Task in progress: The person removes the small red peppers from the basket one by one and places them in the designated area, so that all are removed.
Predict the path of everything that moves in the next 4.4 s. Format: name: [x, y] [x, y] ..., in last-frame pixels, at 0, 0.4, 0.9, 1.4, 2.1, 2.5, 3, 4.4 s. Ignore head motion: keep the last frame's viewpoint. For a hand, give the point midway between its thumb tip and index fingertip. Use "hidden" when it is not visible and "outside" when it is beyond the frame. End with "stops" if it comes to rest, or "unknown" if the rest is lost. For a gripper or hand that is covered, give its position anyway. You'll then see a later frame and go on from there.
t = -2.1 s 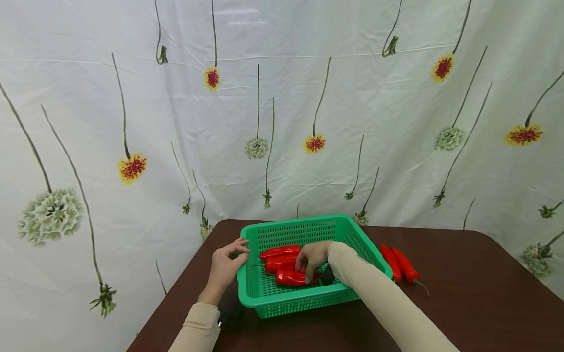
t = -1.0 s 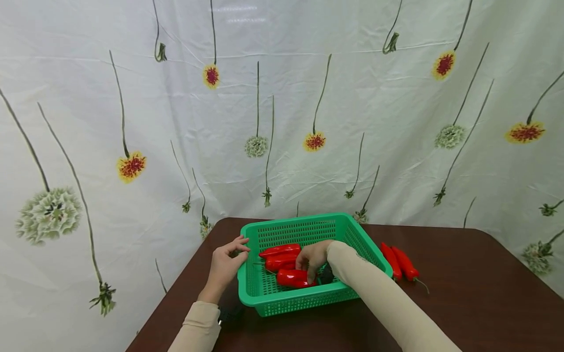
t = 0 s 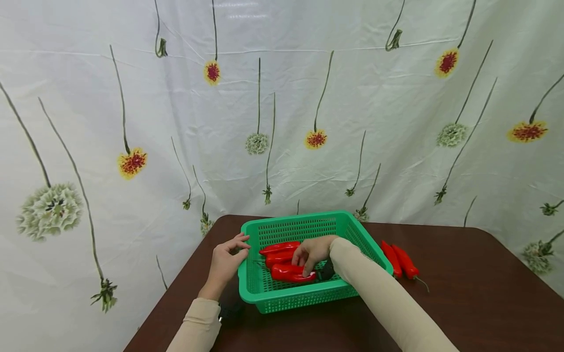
small red pepper: [292, 275] [291, 271] [289, 269] [288, 265] [286, 253] [288, 245] [291, 233] [334, 211]
right hand: [287, 270] [286, 267] [283, 265] [282, 261] [281, 252] [282, 244] [287, 232] [327, 214]

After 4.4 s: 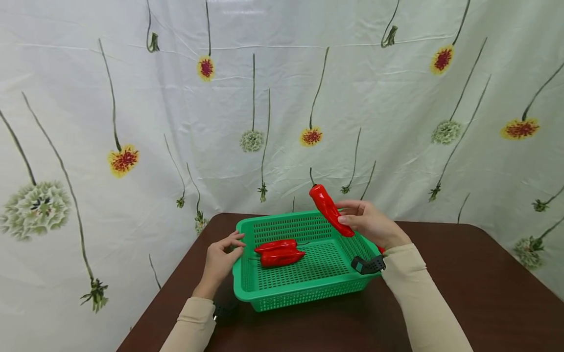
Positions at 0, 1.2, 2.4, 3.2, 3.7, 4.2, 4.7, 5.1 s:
small red pepper: [330, 209] [374, 212] [395, 221] [409, 225] [409, 230] [409, 236] [407, 241] [408, 243]
right hand: [323, 212] [366, 215] [386, 222] [396, 227] [399, 232] [400, 237] [399, 242] [401, 244]

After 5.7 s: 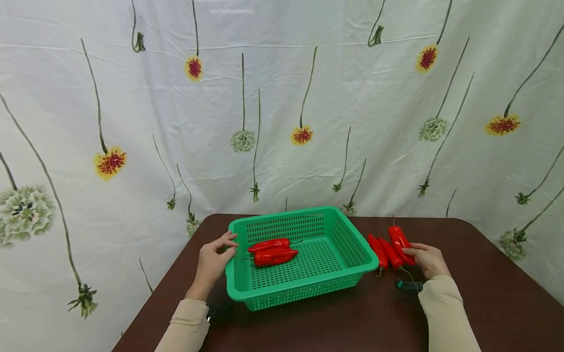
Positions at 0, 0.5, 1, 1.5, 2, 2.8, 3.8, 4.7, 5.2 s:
right hand: [394, 245] [396, 250] [396, 251] [396, 252] [398, 252] [396, 239] [348, 217] [306, 228] [292, 232]

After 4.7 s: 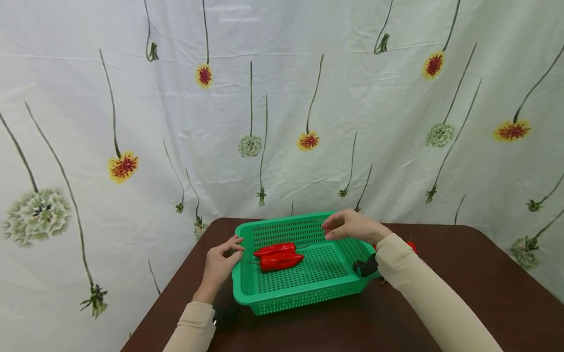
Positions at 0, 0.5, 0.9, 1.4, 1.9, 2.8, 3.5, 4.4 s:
right hand: [312, 232] [297, 236] [291, 239] [283, 244] [279, 249] [281, 257] [279, 259] [277, 264]

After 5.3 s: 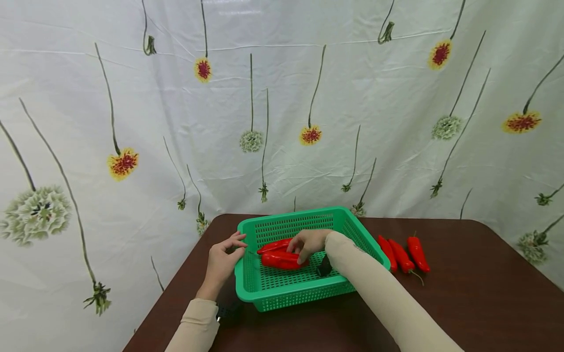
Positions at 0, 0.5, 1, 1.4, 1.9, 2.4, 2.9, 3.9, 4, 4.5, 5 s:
small red pepper: [284, 260] [284, 247] [282, 242] [282, 237] [283, 231] [297, 215] [311, 205] [349, 201] [351, 202] [365, 206] [379, 208]
right hand: [282, 257] [281, 249] [280, 242] [279, 238] [281, 233] [294, 218] [306, 209] [343, 208] [346, 208] [359, 210] [372, 212]

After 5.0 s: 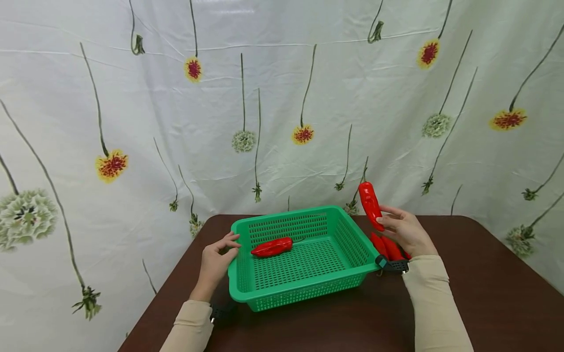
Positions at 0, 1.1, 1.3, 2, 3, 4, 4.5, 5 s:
small red pepper: [371, 206] [399, 218] [402, 220] [413, 226] [424, 240] [418, 246] stops
right hand: [364, 210] [391, 223] [395, 225] [408, 232] [418, 247] [412, 252] [416, 248] [411, 226]

